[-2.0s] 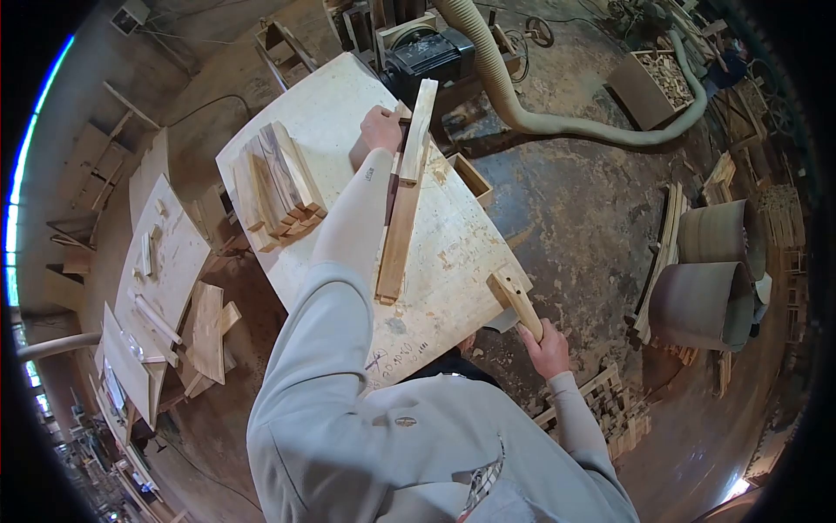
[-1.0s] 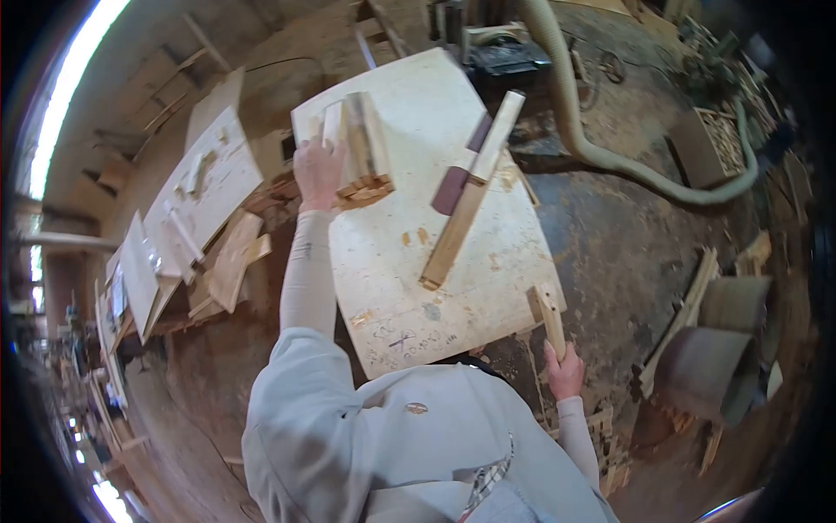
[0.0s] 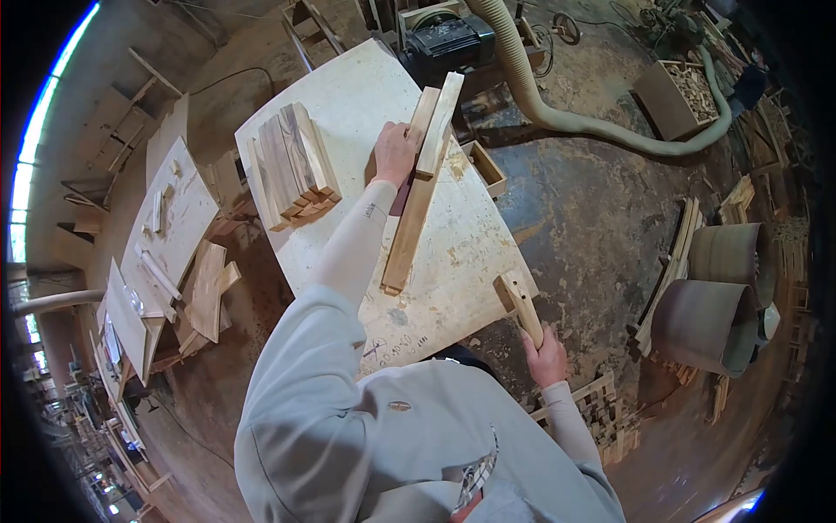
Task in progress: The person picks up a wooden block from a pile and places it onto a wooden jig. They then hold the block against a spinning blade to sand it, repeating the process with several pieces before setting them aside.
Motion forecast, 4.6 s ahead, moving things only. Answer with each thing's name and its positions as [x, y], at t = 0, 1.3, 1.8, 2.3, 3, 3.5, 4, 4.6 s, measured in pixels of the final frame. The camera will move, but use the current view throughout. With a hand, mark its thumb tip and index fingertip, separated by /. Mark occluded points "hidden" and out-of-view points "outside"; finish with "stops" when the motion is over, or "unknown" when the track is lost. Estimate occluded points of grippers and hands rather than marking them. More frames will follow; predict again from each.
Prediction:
sliding plywood table with fence and handle: [384, 207] [391, 235] [386, 237] [387, 231] [392, 221] [394, 225] [393, 230] [385, 229]
wooden block: [419, 123] [415, 120] [416, 120] [416, 129] [422, 110] [423, 106] [419, 109] [416, 105]
left hand: [418, 130]/[411, 129] [418, 122]/[407, 123] [416, 127]/[405, 120] [405, 137]/[397, 133] [419, 116]/[412, 119] [419, 109]/[410, 113] [419, 109]/[410, 114] [413, 107]/[407, 99]

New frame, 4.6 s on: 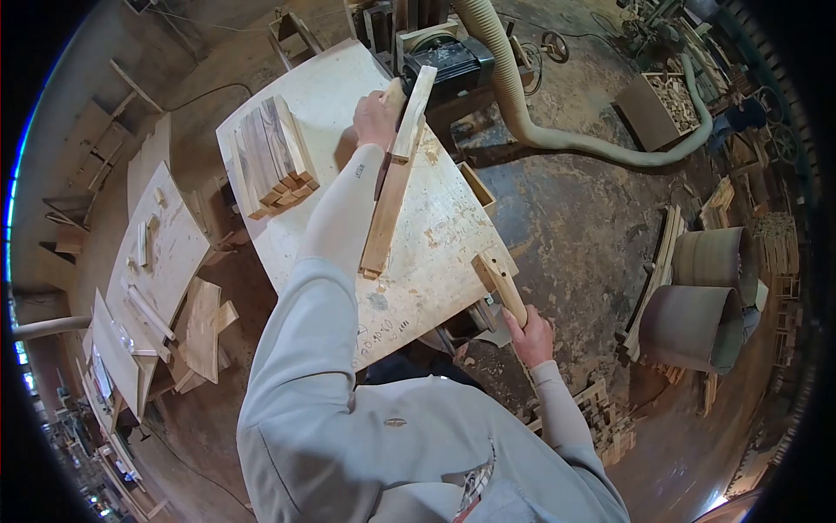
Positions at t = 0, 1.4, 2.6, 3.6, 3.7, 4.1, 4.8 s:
sliding plywood table with fence and handle: [362, 207] [370, 200] [364, 205] [390, 201] [390, 201] [390, 201] [341, 202]
wooden block: [392, 99] [402, 94] [397, 97] [543, 298] [641, 188] hidden hidden
left hand: [389, 101]/[384, 95] [398, 97]/[391, 104] [397, 101]/[391, 104] [484, 295]/[489, 273] [467, 284]/[472, 260] [420, 281]/[419, 268] [247, 179]/[235, 181]
right hand: [507, 313]/[520, 319] [504, 313]/[519, 319] [504, 313]/[519, 320] [549, 293]/[542, 290] [652, 194]/[644, 195] [636, 198]/[632, 185] [498, 307]/[521, 274]

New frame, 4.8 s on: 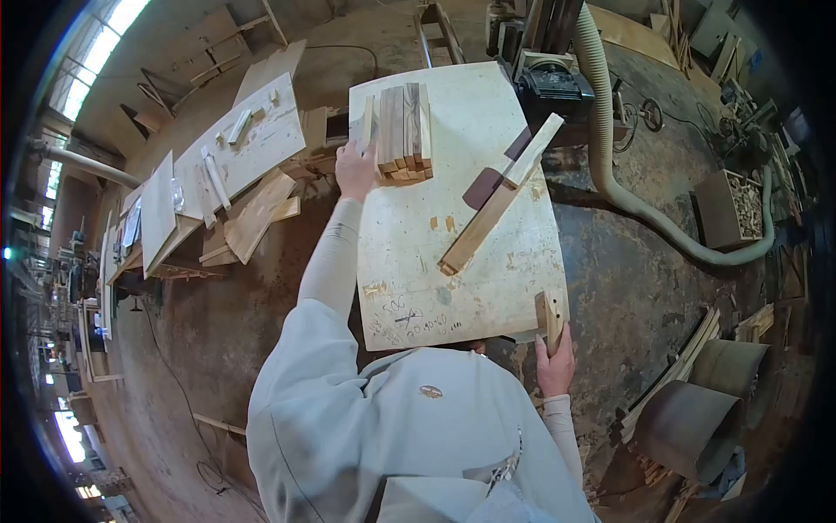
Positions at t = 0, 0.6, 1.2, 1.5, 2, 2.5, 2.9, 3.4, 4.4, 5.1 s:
sliding plywood table with fence and handle: [457, 204] [453, 198] [473, 204] [476, 204] [484, 199] [481, 211] [474, 218] [474, 223] [476, 216] [480, 213]
wooden block: [367, 127] [350, 130] [513, 149] [516, 149] [520, 144] [519, 141] [517, 141] [517, 139] [513, 149] [521, 138]
left hand: [372, 142]/[358, 137] [342, 149]/[351, 141] [496, 151]/[497, 147] [500, 159]/[496, 151] [513, 151]/[508, 144] [512, 149]/[507, 140] [513, 146]/[508, 137] [516, 147]/[509, 139] [500, 168]/[492, 159] [514, 151]/[505, 144]

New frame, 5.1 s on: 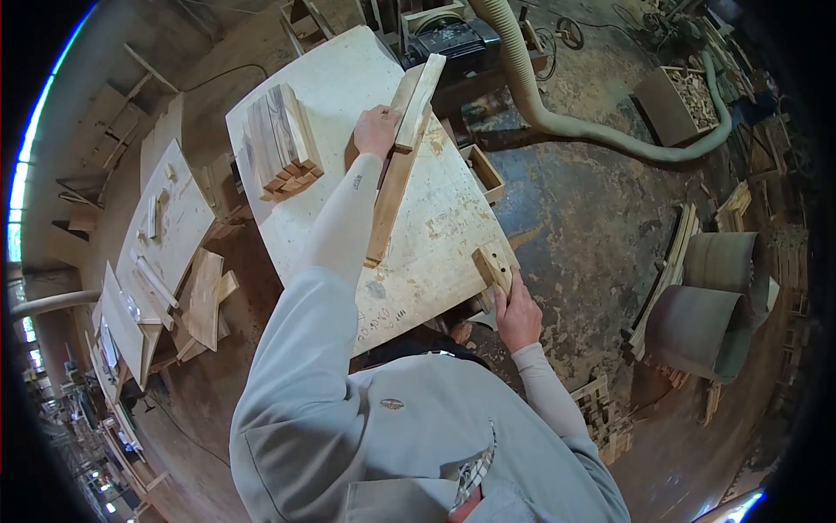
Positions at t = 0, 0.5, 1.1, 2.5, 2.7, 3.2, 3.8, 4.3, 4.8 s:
left hand: [399, 114]/[389, 111] [397, 109]/[387, 105] [397, 109]/[390, 105] [400, 104]/[392, 103] [401, 101]/[393, 101] [404, 98]/[395, 100] [403, 97]/[394, 98] [401, 99]/[394, 91] [397, 108]/[392, 112]

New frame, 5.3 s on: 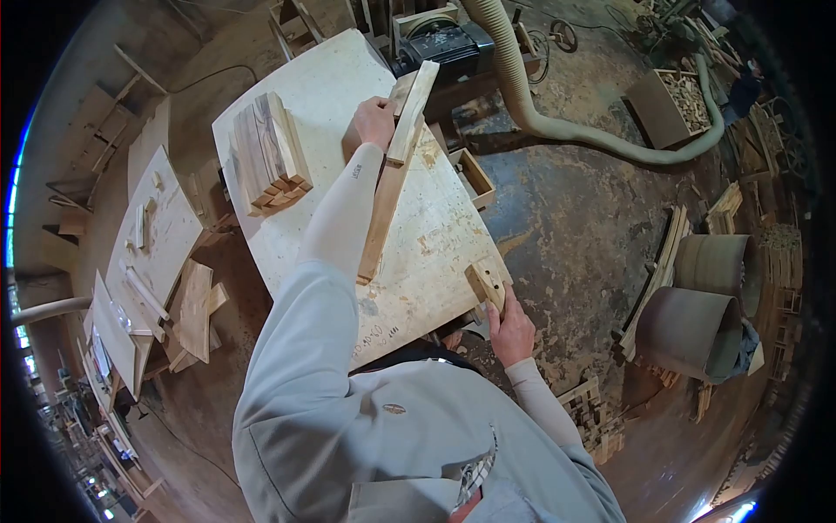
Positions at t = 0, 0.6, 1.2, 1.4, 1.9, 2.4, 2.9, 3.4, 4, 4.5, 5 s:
left hand: [394, 104]/[389, 106] [394, 98]/[389, 100] [394, 97]/[388, 99] [397, 104]/[387, 103] [388, 105]/[384, 102] [393, 100]/[390, 105] [395, 93]/[392, 97] [392, 88]/[391, 90] [391, 86]/[387, 87] [397, 90]/[393, 93] [385, 93]/[377, 91]

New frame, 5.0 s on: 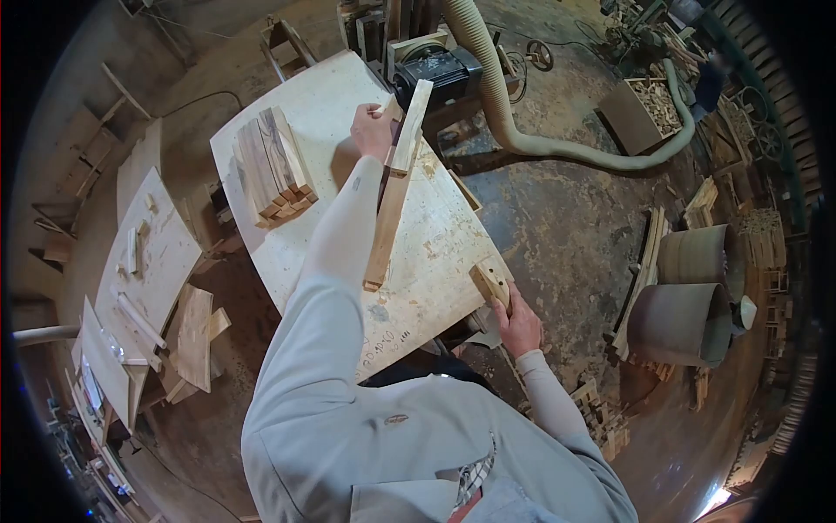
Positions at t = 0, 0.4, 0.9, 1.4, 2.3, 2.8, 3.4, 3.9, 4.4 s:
wooden block: [388, 110] [507, 284] [715, 150] hidden hidden hidden hidden hidden hidden
wooden block: hidden hidden hidden hidden [245, 186] [240, 194] [385, 142] [391, 136] [398, 123]
left hand: [387, 110]/[379, 108] [497, 285]/[495, 270] [526, 319]/[526, 297] [447, 307]/[449, 293] [261, 207]/[241, 195] [247, 232]/[239, 209] [375, 161]/[376, 150] [382, 146]/[375, 137] [411, 137]/[386, 139]
right hand: [498, 301]/[512, 280] [530, 304]/[539, 270] [705, 179]/[702, 184] [577, 276]/[574, 260] [497, 308]/[505, 290] [492, 305]/[502, 294] [495, 307]/[509, 295] stops

